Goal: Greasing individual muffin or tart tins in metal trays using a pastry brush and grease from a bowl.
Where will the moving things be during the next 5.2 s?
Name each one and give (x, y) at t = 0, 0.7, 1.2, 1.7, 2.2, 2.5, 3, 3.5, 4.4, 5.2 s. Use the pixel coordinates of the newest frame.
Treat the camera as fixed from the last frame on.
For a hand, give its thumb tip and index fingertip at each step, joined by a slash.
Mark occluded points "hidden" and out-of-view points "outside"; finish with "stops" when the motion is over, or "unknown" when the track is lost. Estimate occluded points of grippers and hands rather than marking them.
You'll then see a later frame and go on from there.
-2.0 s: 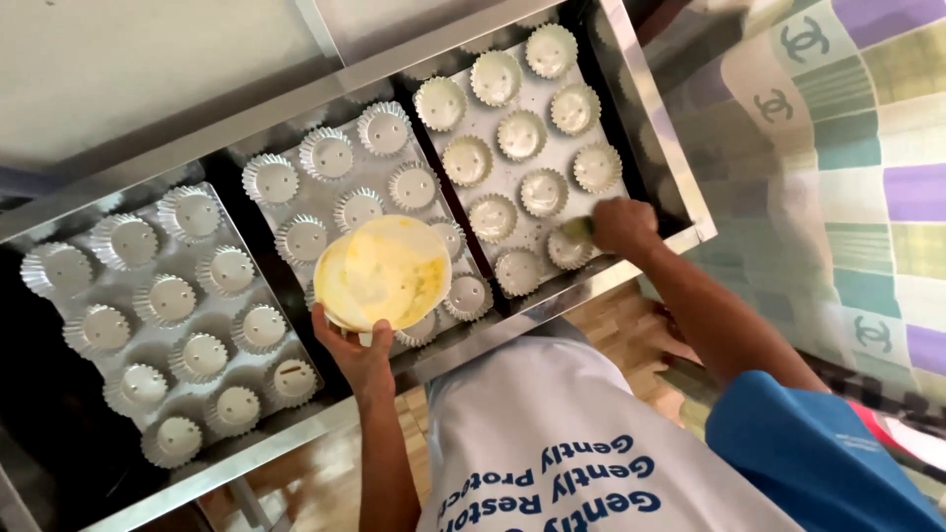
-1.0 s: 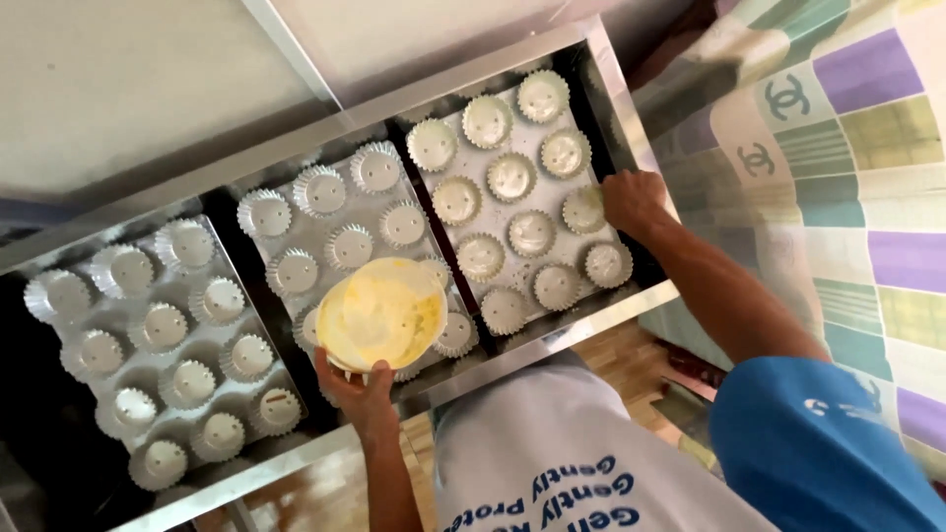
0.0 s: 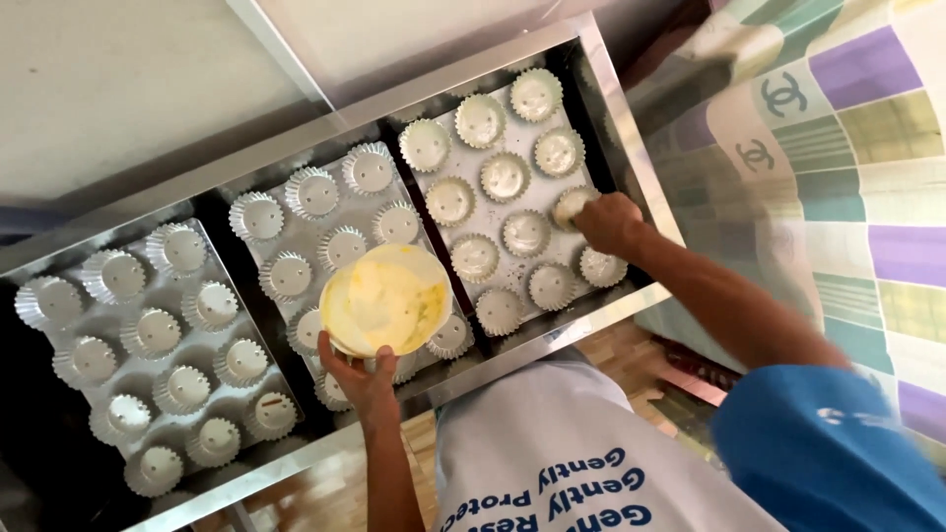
translucent plastic bowl of yellow grease: (386, 300) (373, 315) (369, 311) (361, 316) (356, 321) (357, 329) (397, 335) (329, 416) (233, 414) (217, 430)
pastry brush with green handle: (573, 217) (618, 251) (592, 265) (596, 262) (580, 245) (576, 218) (427, 300) (442, 309) (461, 321) (453, 330)
left hand: (387, 345)/(320, 336) (379, 359)/(311, 353) (370, 358)/(301, 347) (364, 365)/(294, 356) (363, 372)/(292, 365) (368, 377)/(293, 375) (434, 361)/(349, 370) (377, 448)/(297, 429) (258, 458)/(179, 455) (231, 491)/(172, 459)
right hand: (606, 227)/(609, 233) (644, 250)/(649, 255) (615, 268)/(620, 275) (614, 279)/(618, 278) (604, 243)/(611, 246) (597, 223)/(599, 224) (467, 286)/(452, 280) (381, 324)/(379, 312) (475, 322)/(485, 317) (472, 333)/(480, 323)

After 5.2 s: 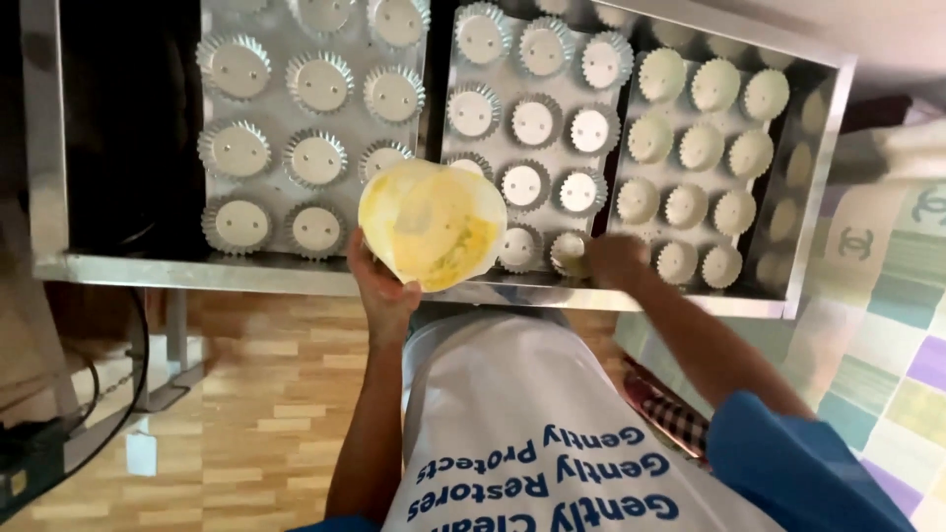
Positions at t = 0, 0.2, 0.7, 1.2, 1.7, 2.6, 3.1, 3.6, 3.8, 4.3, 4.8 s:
translucent plastic bowl of yellow grease: (432, 223) (434, 227) (436, 226) (434, 226) (432, 228) (459, 224) (442, 227) (393, 237) (394, 246) (405, 242) (407, 240)
pastry brush with green handle: (579, 263) (562, 259) (566, 251) (570, 248) (571, 247) (574, 244) (526, 235) (522, 246) (514, 261) (503, 258) (523, 237)
left hand: (427, 289)/(355, 226) (420, 287)/(355, 229) (416, 283)/(355, 230) (420, 285)/(355, 231) (414, 282)/(354, 228) (450, 272)/(378, 209) (443, 277)/(366, 225) (400, 288)/(317, 254) (407, 291)/(319, 254) (412, 299)/(327, 252) (408, 296)/(327, 249)
right hand: (601, 274)/(610, 270) (587, 268)/(588, 271) (588, 258)/(595, 263) (593, 256)/(596, 256) (576, 266)/(582, 267) (601, 265)/(599, 266) (556, 249)/(546, 240) (538, 257)/(541, 254) (530, 262)/(541, 261) (530, 256)/(537, 261) (545, 249)/(552, 254)

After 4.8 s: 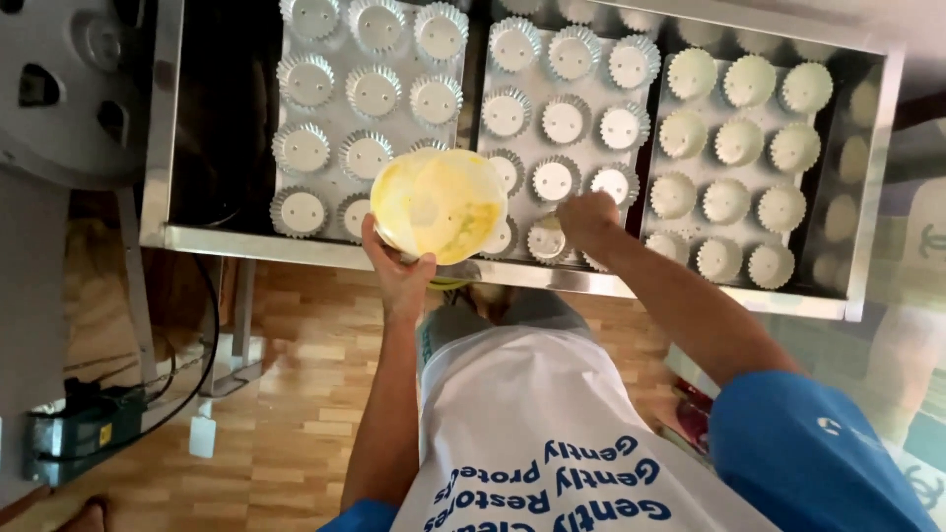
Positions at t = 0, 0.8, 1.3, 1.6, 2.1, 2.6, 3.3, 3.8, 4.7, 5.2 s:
translucent plastic bowl of yellow grease: (438, 204) (459, 182) (364, 151) (328, 150) (312, 168) (312, 168) (339, 157) (462, 148) (396, 133) (370, 136)
pastry brush with green handle: (554, 220) (526, 205) (495, 190) (483, 248) (478, 230) (499, 219) (481, 244) (509, 222) (555, 187) (551, 187)
left hand: (437, 252)/(368, 215) (468, 236)/(389, 184) (375, 205)/(298, 151) (332, 202)/(257, 145) (310, 224)/(248, 174) (310, 226)/(244, 176) (337, 208)/(270, 160) (456, 206)/(404, 122) (382, 167)/(323, 147) (358, 178)/(297, 150)
right hand: (576, 232)/(584, 237) (563, 209)/(563, 212) (517, 204)/(518, 205) (507, 245)/(517, 248) (502, 237)/(511, 244) (515, 234)/(524, 237) (500, 239)/(515, 246) (478, 203)/(483, 202) (575, 194)/(579, 201) (570, 191)/(580, 196)

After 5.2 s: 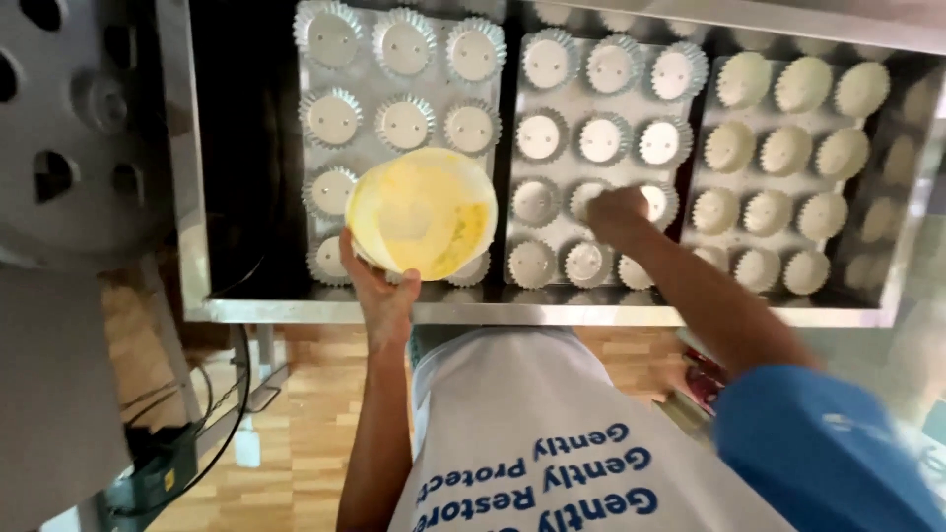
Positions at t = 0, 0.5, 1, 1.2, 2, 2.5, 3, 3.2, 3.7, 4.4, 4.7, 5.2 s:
translucent plastic bowl of yellow grease: (421, 213) (444, 226) (457, 231) (389, 230) (332, 264) (340, 257) (335, 260) (333, 256) (344, 250) (452, 250) (468, 247) (424, 253)
pastry brush with green handle: (585, 211) (585, 231) (510, 254) (549, 220) (533, 215) (511, 213) (532, 188) (541, 178) (525, 203) (494, 251) (521, 265) (589, 214)
left hand: (418, 266)/(342, 230) (452, 283)/(373, 219) (459, 280)/(389, 205) (401, 279)/(313, 228) (341, 322)/(254, 285) (343, 315)/(261, 277) (343, 317)/(257, 279) (338, 317)/(256, 282) (345, 312)/(264, 271) (447, 301)/(385, 224) (458, 292)/(396, 219) (398, 310)/(353, 286)
right hand: (606, 217)/(615, 219) (607, 257)/(608, 261) (538, 267)/(529, 260) (569, 240)/(570, 238) (557, 213)/(563, 216) (551, 216)/(555, 215) (564, 222)/(569, 223) (565, 200)/(576, 200) (543, 226)/(549, 227) (530, 274)/(530, 275) (548, 284)/(540, 271) (609, 220)/(611, 219)

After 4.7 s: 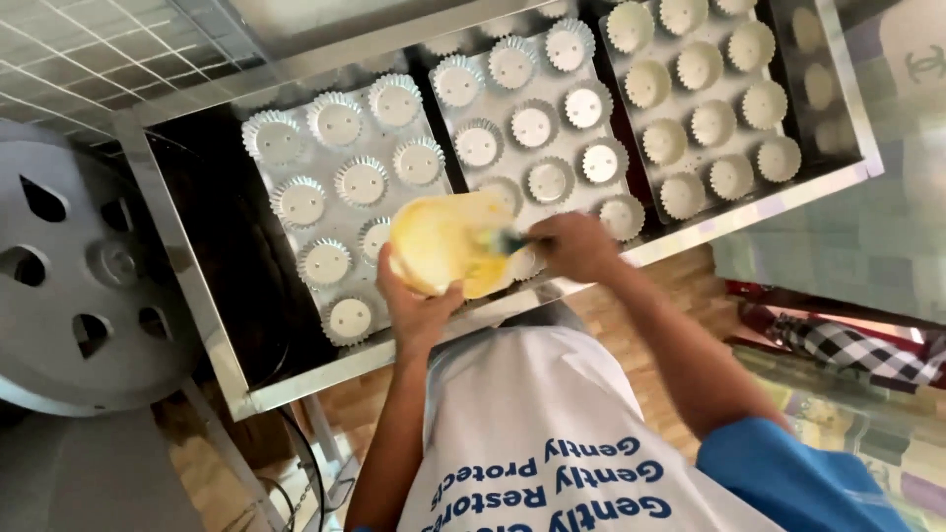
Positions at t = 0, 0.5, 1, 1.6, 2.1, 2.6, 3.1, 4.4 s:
translucent plastic bowl of yellow grease: (452, 244) (416, 263) (457, 289) (454, 294) (445, 296) (446, 284) (447, 264) (614, 279)
pastry brush with green handle: (506, 241) (557, 182) (542, 181) (552, 160) (542, 184) (547, 161) (549, 191) hidden
left hand: (459, 286)/(383, 245) (412, 320)/(367, 315) (472, 346)/(420, 335) (474, 350)/(418, 341) (472, 360)/(412, 341) (465, 351)/(409, 334) (431, 313)/(385, 293) (694, 299)/(584, 317)
right hand: (535, 246)/(526, 240) (576, 180)/(579, 179) (565, 161)/(574, 160) (579, 157)/(581, 148) (562, 166)/(565, 162) (552, 155)/(554, 145) (575, 185)/(585, 182) unknown

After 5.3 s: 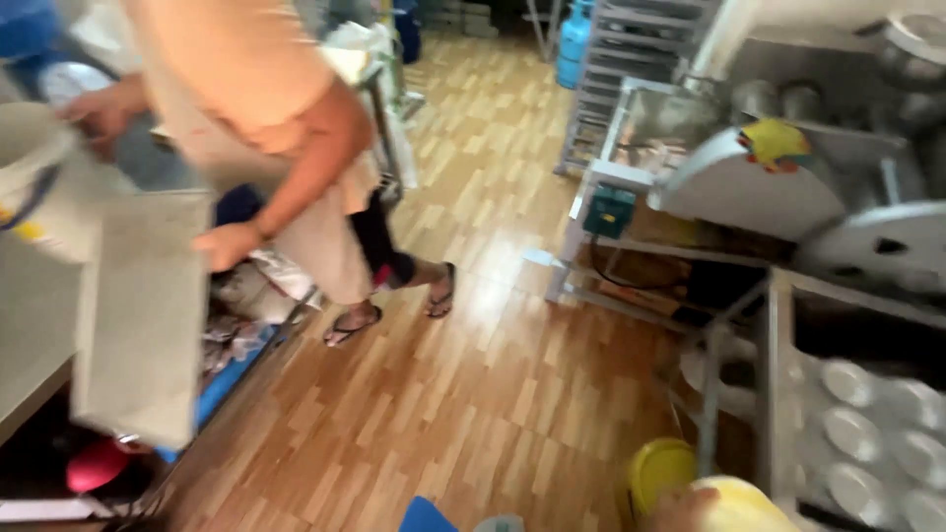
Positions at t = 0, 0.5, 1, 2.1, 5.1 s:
translucent plastic bowl of yellow grease: (742, 508) (764, 503) (886, 483) (934, 474) hidden
left hand: (838, 515)/(783, 433) (725, 518)/(696, 446) (861, 473)/(820, 422) (913, 430)/(890, 412) unknown

